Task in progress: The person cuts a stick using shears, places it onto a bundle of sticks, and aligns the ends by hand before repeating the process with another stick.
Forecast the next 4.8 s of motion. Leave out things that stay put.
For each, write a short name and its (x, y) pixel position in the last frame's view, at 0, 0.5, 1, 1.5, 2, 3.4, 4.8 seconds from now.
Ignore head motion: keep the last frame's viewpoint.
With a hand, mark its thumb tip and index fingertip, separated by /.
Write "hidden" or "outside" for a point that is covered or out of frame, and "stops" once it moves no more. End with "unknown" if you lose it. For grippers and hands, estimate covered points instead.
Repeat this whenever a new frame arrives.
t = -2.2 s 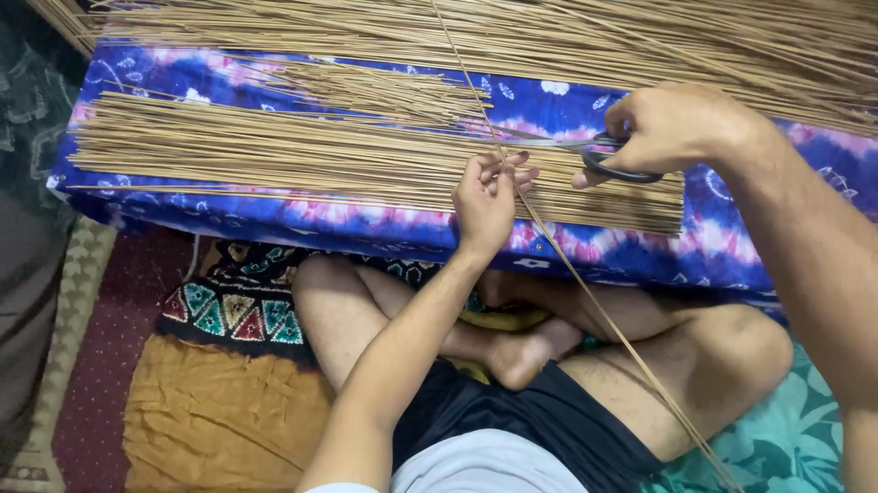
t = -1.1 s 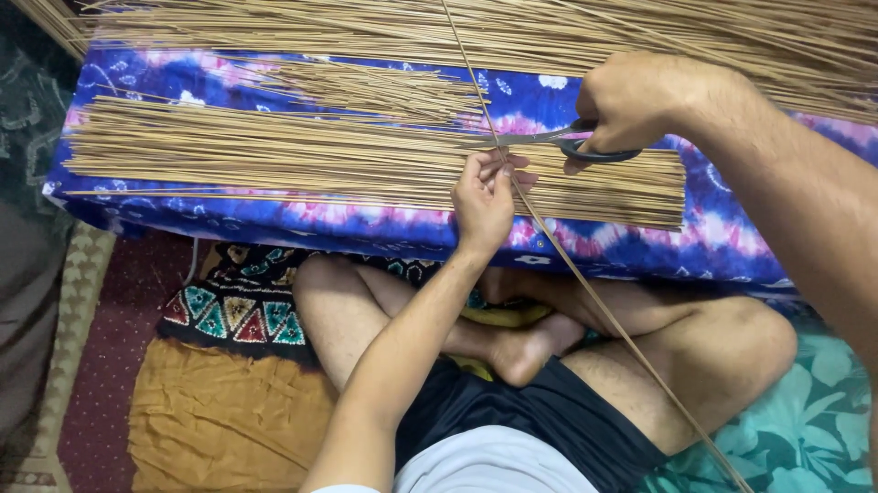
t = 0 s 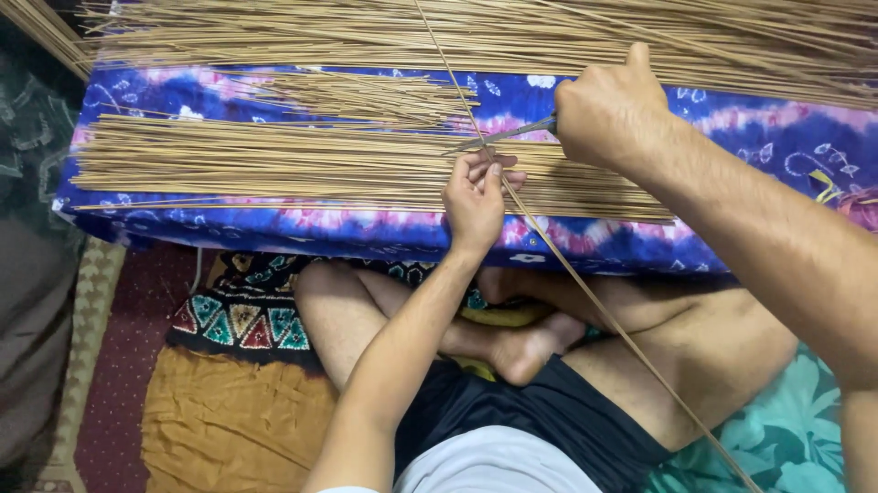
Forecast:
black-handled scissors: (532, 129) (553, 97) (556, 111) stops
long thin tan stick: (579, 282) (611, 316) (614, 309) (621, 189) (687, 197) (492, 162) (407, 149)
left hand: (497, 170)/(494, 161) (496, 169)/(492, 154) (484, 160)/(477, 148) (364, 98)/(352, 89) (509, 154)/(514, 126) (448, 162)/(446, 161) (536, 162)/(530, 159)
right hand: (569, 120)/(591, 129) (562, 107)/(592, 105) (543, 147)/(545, 148) (583, 179)/(574, 197) (564, 175)/(563, 180) (627, 176)/(626, 175) (671, 176)/(679, 162)

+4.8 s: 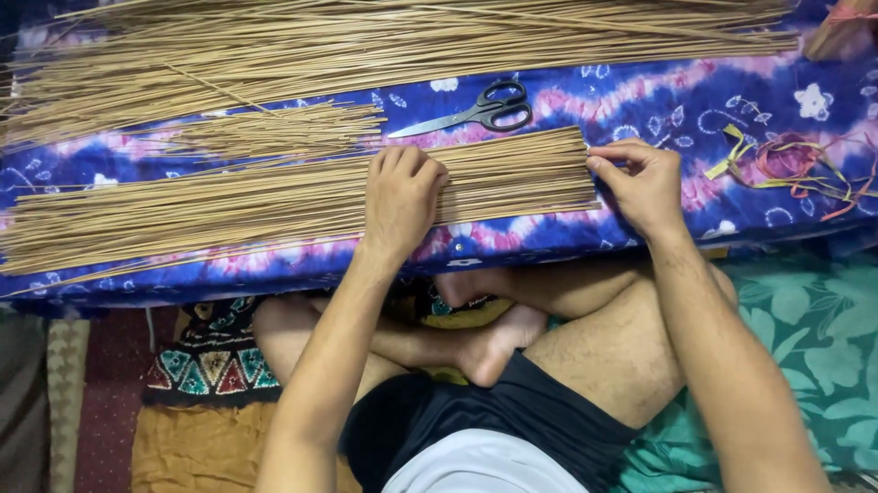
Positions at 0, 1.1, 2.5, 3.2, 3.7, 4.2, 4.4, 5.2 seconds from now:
short tan stick offcut: (222, 90) (222, 90) (222, 90) (211, 99) (212, 107) hidden hidden hidden
left hand: (447, 176)/(439, 175) (427, 191)/(417, 159) (420, 196)/(410, 168) (205, 138)/(204, 130) (181, 125)/(180, 116) (196, 138)/(198, 112) (223, 135)/(229, 111) (232, 108)/(234, 108)
right hand: (590, 164)/(593, 149) (564, 234)/(612, 170) (573, 213)/(602, 165) (285, 127)/(293, 117) (280, 110)/(287, 110) (266, 126)/(267, 116) (274, 126)/(263, 121) (288, 89)/(292, 83)

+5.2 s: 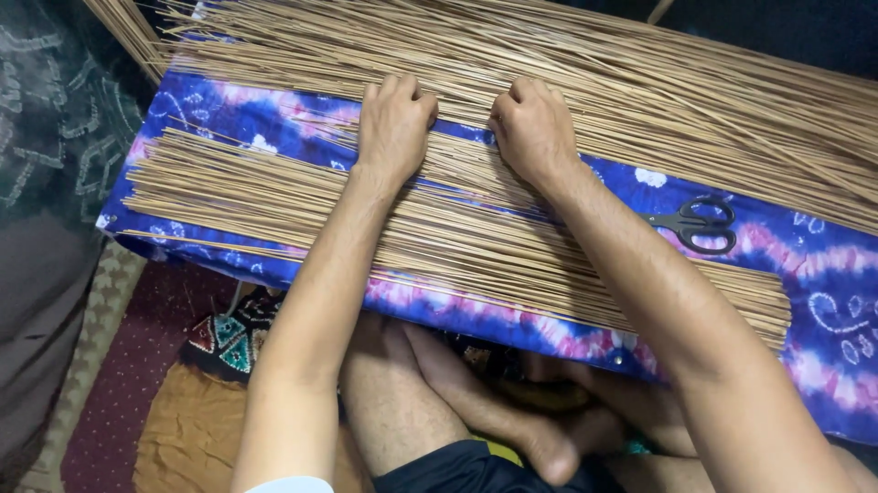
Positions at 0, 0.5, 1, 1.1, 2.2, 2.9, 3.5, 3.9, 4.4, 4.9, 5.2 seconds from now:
long thin tan stick: hidden hidden hidden hidden hidden (560, 152) (553, 220) (595, 278) (527, 273) (436, 224) (454, 235)
left hand: (424, 114)/(426, 116) (425, 120)/(429, 110) (421, 116)/(424, 108) (421, 111)/(422, 105) (453, 108)/(453, 109) (453, 115)/(455, 105) (446, 207)/(453, 214) (583, 268)/(591, 276) (579, 277)/(582, 284) (555, 259)/(556, 266) (639, 291)/(640, 304)
right hand: (493, 119)/(500, 114) (491, 121)/(502, 113) (492, 120)/(501, 113) (492, 118)/(501, 112) (493, 121)/(500, 111) (495, 141)/(502, 130) (651, 239)/(648, 234) (633, 285)/(633, 282) (669, 308)/(671, 308) (748, 328)/(747, 318) (699, 325)/(696, 315)

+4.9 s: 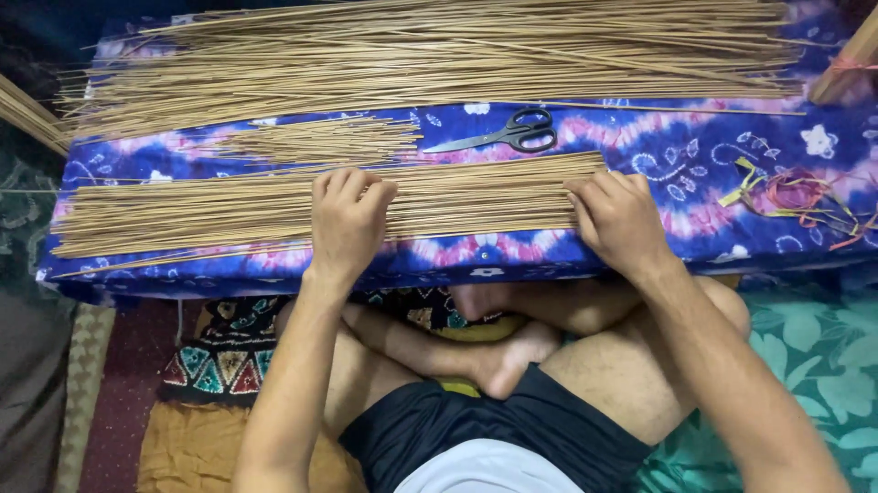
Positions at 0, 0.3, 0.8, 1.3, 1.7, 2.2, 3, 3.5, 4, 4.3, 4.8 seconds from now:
long thin tan stick: (281, 185) (295, 188) (300, 180) (304, 179) (308, 187) (311, 210) (315, 217) (335, 216) (380, 215) (447, 200) (514, 209)
thin tan guide stick: hidden hidden hidden hidden hidden (318, 221) (322, 226) (383, 213) (456, 213) (520, 200) (588, 214)
left hand: (392, 187)/(392, 192) (460, 190)/(462, 199) (467, 182)/(464, 179) (464, 183)/(464, 176) (455, 186)/(460, 182) (465, 196)/(474, 198) (476, 204)/(482, 207) (450, 209)/(449, 210) (477, 209)/(471, 218) (421, 207)/(420, 209) (443, 211)/(439, 212)
right hand: (571, 196)/(568, 189) (528, 205)/(523, 199) (591, 179)/(588, 172) (597, 178)/(600, 173) (614, 178)/(618, 164) (610, 183)/(636, 150) (547, 204)/(533, 177) (557, 210)/(553, 209) (513, 224)/(510, 220) (561, 207)/(559, 208) (545, 233)/(533, 220)

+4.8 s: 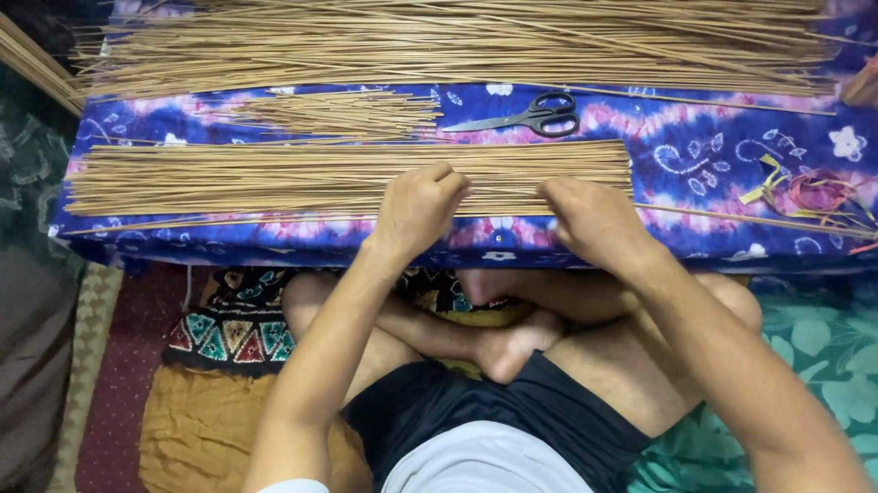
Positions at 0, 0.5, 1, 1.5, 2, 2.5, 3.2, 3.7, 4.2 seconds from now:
black-handled scissors: (520, 119) (520, 119) (520, 119) (520, 119) (520, 119) (520, 119) (529, 119) (532, 128) (501, 146)
long thin tan stick: (535, 192) (540, 204) (588, 212) (584, 233) (550, 229) (520, 250) (511, 245) (518, 252) (526, 265)
thin tan guide stick: (610, 201) (615, 224) (663, 231) (645, 263) (611, 278) (570, 298) (557, 290) (569, 304) (575, 319)
left hand: (463, 188)/(459, 189) (494, 196)/(501, 168) (457, 188)/(462, 161) (465, 185)/(477, 164) (451, 171)/(459, 157) (432, 169)/(429, 165) (440, 171)/(437, 165) (441, 170)/(438, 163) (445, 172)/(444, 166)
right hand: (564, 219)/(553, 204) (521, 221)/(513, 211) (568, 219)/(558, 211) (556, 228)/(533, 212) (539, 218)/(512, 204) (506, 228)/(489, 218) (574, 122)/(569, 105) (567, 144)/(573, 118) (510, 178)/(553, 156)

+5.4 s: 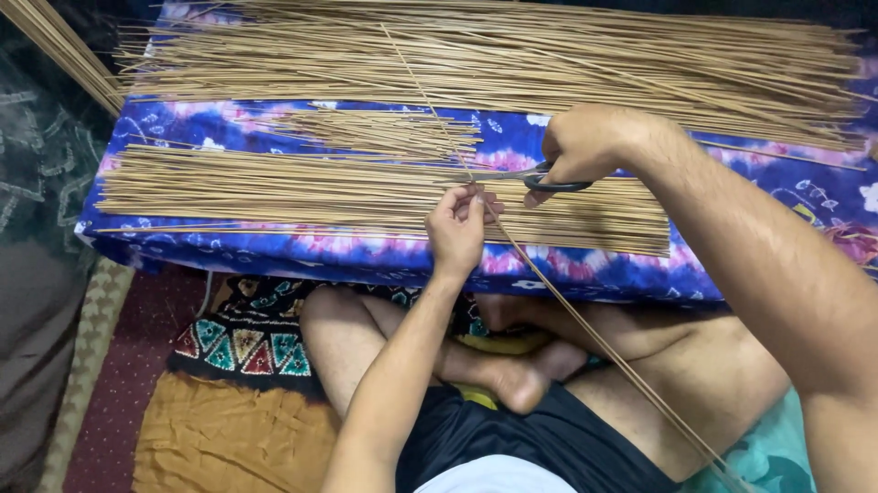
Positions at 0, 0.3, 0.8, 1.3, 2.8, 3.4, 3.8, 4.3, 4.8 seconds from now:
black-handled scissors: (521, 175) (520, 175) (550, 135) (564, 144) stops
long thin tan stick: (556, 292) (556, 293) (596, 332) (604, 293) (547, 214) (408, 198) (429, 215) (392, 181) (396, 178)
thin tan guide stick: (604, 349) (604, 349) (597, 335) (605, 296) (547, 215) (408, 199) (428, 216) hidden hidden
left hand: (481, 199)/(482, 189) (478, 198)/(480, 189) (475, 196)/(472, 188) (453, 160)/(451, 156) (455, 203)/(454, 205) (452, 199)/(451, 200) (521, 219)/(518, 219) (518, 185)/(516, 186) (509, 188)/(505, 186)
right hand: (532, 207)/(572, 181) (535, 205)/(569, 179) (578, 153)/(598, 148) (561, 165)/(560, 169) (603, 224)/(599, 224) (624, 219)/(617, 215) (589, 233)/(586, 231) (683, 208)/(689, 197) (667, 209)/(675, 196)

